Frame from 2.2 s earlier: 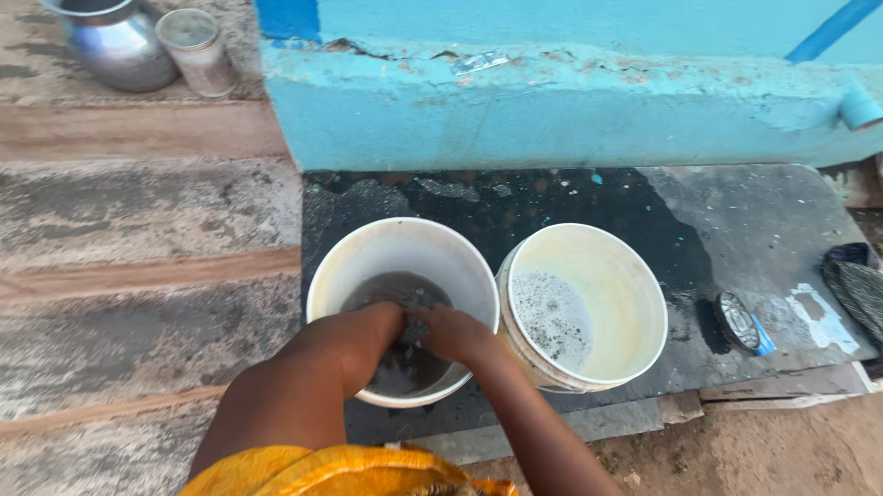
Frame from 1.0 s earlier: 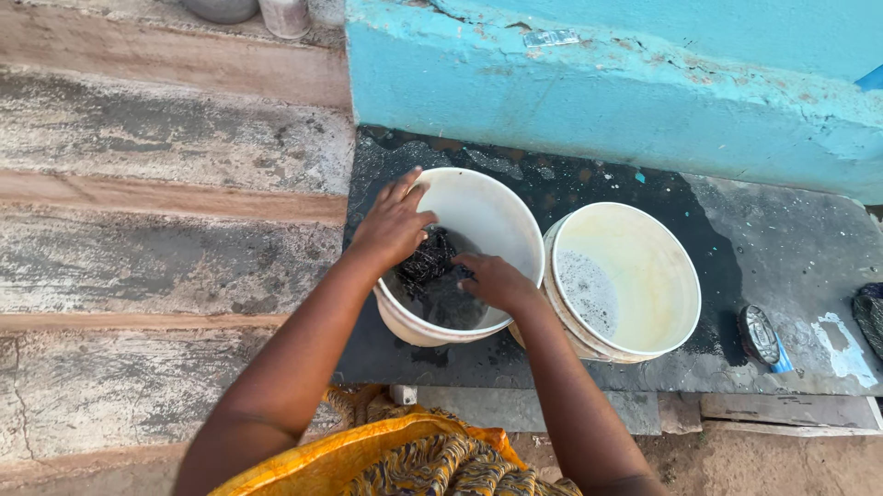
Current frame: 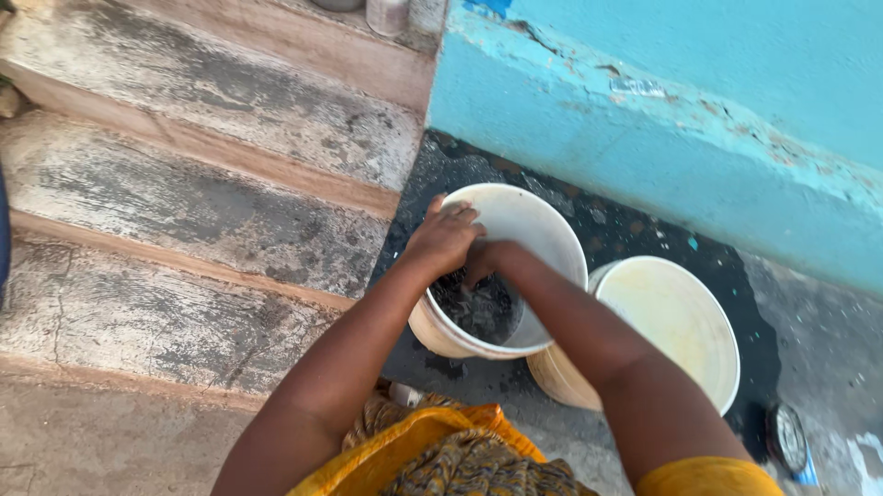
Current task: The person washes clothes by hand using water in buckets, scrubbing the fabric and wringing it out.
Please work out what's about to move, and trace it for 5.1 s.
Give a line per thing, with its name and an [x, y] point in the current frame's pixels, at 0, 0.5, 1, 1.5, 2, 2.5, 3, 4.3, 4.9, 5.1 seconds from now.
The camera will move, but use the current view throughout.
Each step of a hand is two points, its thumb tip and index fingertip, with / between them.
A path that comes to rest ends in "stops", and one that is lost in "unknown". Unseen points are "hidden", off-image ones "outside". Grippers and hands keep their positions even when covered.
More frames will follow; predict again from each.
black patterned cloth: [469, 295] [464, 302] [481, 282] [464, 315] [473, 301] [462, 317] [475, 293] [468, 310] [476, 271] [481, 280]
left hand: [460, 240]/[481, 233] [456, 239]/[484, 229] [448, 237]/[491, 201] [456, 241]/[483, 232] [458, 248]/[485, 224] [452, 242]/[486, 228] [462, 251]/[489, 216] [477, 256]/[493, 211] [451, 239]/[493, 210] [446, 245]/[492, 214]
right hand: [463, 299]/[463, 270] [450, 313]/[443, 296] [462, 263]/[455, 241] [469, 328]/[451, 305] [456, 292]/[444, 273] [458, 327]/[427, 300] [460, 269]/[459, 252] [450, 304]/[436, 282] [447, 320]/[434, 308] [451, 329]/[438, 316]

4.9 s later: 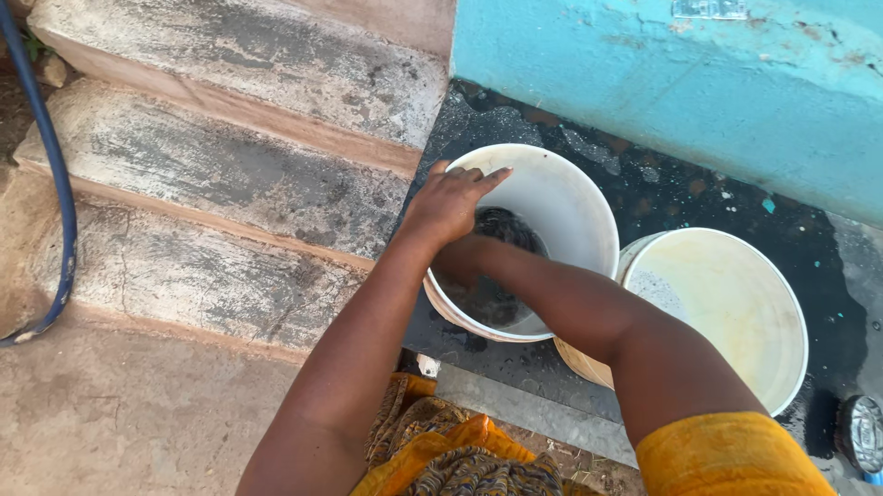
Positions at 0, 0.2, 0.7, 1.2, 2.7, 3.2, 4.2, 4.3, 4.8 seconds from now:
black patterned cloth: [497, 234] [503, 244] [479, 277] [511, 227] [512, 228] [486, 256] [482, 282] [485, 275] [496, 229]
left hand: [461, 202]/[509, 168] [456, 209]/[509, 173] [460, 202]/[511, 153] [463, 191]/[505, 136] [459, 193]/[502, 133] [460, 190]/[509, 159] [453, 199]/[515, 168] [455, 192]/[518, 157] [483, 212]/[515, 150]
right hand: [463, 287]/[450, 273] [467, 296]/[456, 282] [480, 264]/[465, 249] [553, 190]/[560, 166] [550, 191]/[532, 164] [526, 230]/[493, 197] [477, 276]/[462, 271] [491, 257]/[471, 257] [540, 217]/[530, 183]

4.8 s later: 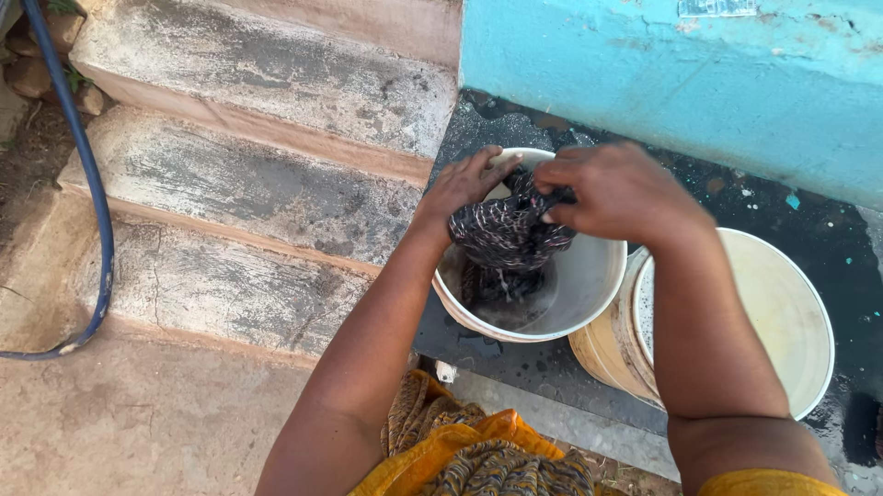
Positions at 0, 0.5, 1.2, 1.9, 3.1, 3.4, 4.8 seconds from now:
black patterned cloth: [508, 231] [517, 283] [502, 280] [567, 176] [498, 271] [522, 247] [509, 257]
left hand: [495, 217]/[525, 155] [465, 201]/[522, 164] [466, 198]/[525, 168] [468, 205]/[506, 174] [472, 201]/[519, 165] [467, 201]/[518, 169] [487, 197]/[526, 170]
right hand: [551, 219]/[539, 185] [497, 268]/[465, 250] [465, 265]/[462, 261] [635, 137]/[648, 95] [502, 268]/[465, 261] [569, 245]/[531, 208] [506, 243]/[490, 230]

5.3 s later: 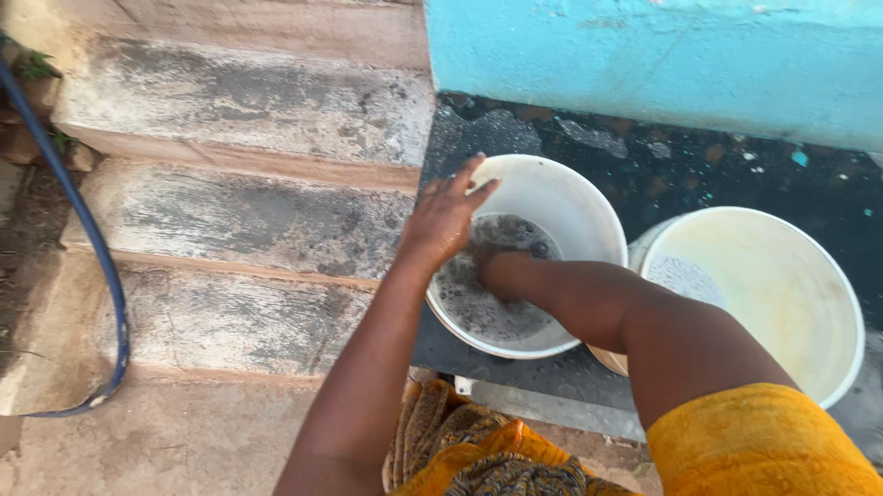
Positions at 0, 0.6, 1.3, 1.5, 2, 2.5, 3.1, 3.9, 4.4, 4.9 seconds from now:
black patterned cloth: [491, 265] [507, 287] [524, 253] [547, 216] [510, 233] [506, 230] [504, 244] [518, 267] [501, 269] [522, 293]
left hand: [454, 209]/[500, 181] [469, 209]/[505, 179] [480, 194]/[500, 161] [460, 200]/[447, 161] [408, 218]/[489, 185] [427, 194]/[466, 169] [460, 228]/[482, 188] [514, 261]/[540, 245] [460, 224]/[491, 185] [528, 259]/[512, 274]
right hand: [515, 306]/[490, 288] [484, 273]/[473, 275] [557, 236]/[548, 216] [594, 202]/[598, 189] [538, 276]/[554, 275] [572, 234]/[587, 227] [544, 194]/[522, 202] [534, 208]/[516, 213] [549, 198]/[536, 210] [545, 228]/[542, 235]

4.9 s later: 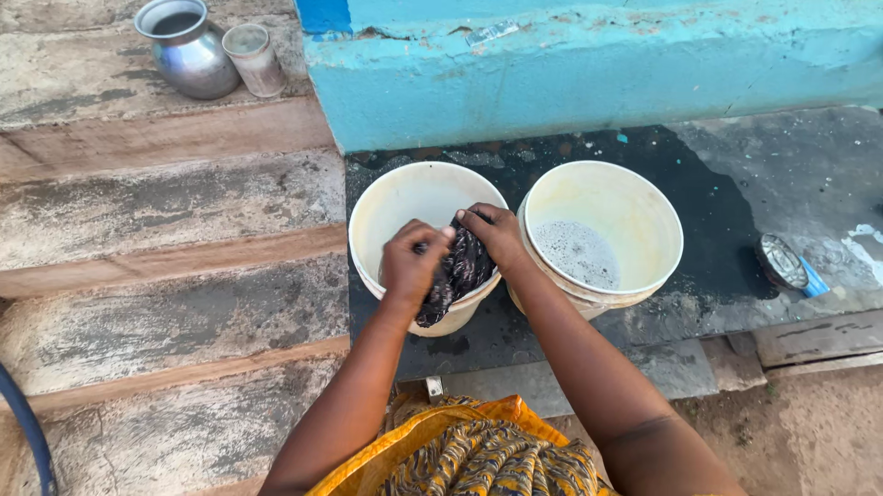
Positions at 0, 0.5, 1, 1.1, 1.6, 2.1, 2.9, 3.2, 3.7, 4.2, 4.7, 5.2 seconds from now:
black patterned cloth: [457, 267] [475, 264] stops
left hand: [450, 234]/[442, 251] [467, 256]/[458, 261] stops

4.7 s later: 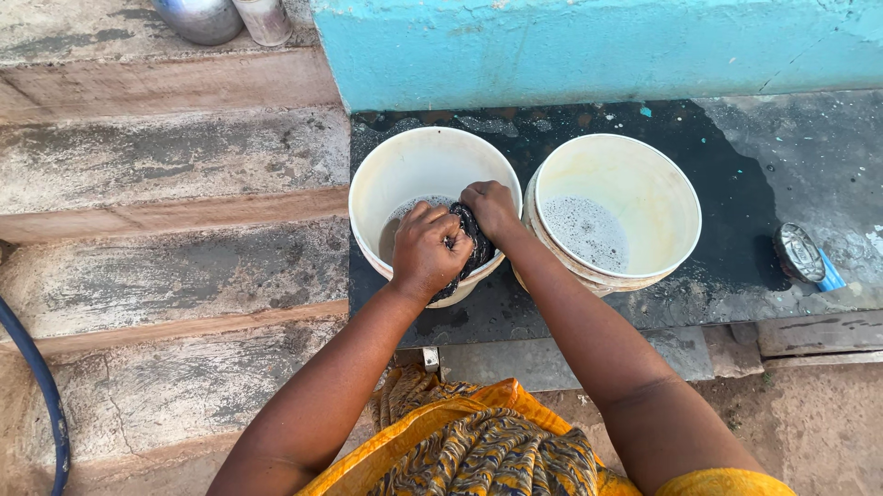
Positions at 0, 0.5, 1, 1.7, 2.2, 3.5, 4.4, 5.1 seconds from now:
black patterned cloth: [475, 245] [473, 246] [468, 247] [454, 244] [445, 247] [606, 284] [597, 309] [597, 323]
left hand: [458, 232]/[453, 237] [457, 233]/[451, 240] [452, 228]/[446, 229] [429, 216]/[426, 223] [444, 249]/[416, 212] [593, 263]/[585, 252] [591, 284]/[582, 272] [590, 299]/[581, 287]
right hand: [463, 195]/[463, 200] [463, 200]/[463, 202] [466, 190]/[466, 200] [474, 189]/[472, 201] [470, 189]/[469, 196] [651, 231]/[645, 234] [642, 267]/[640, 265] [639, 283]/[637, 282]

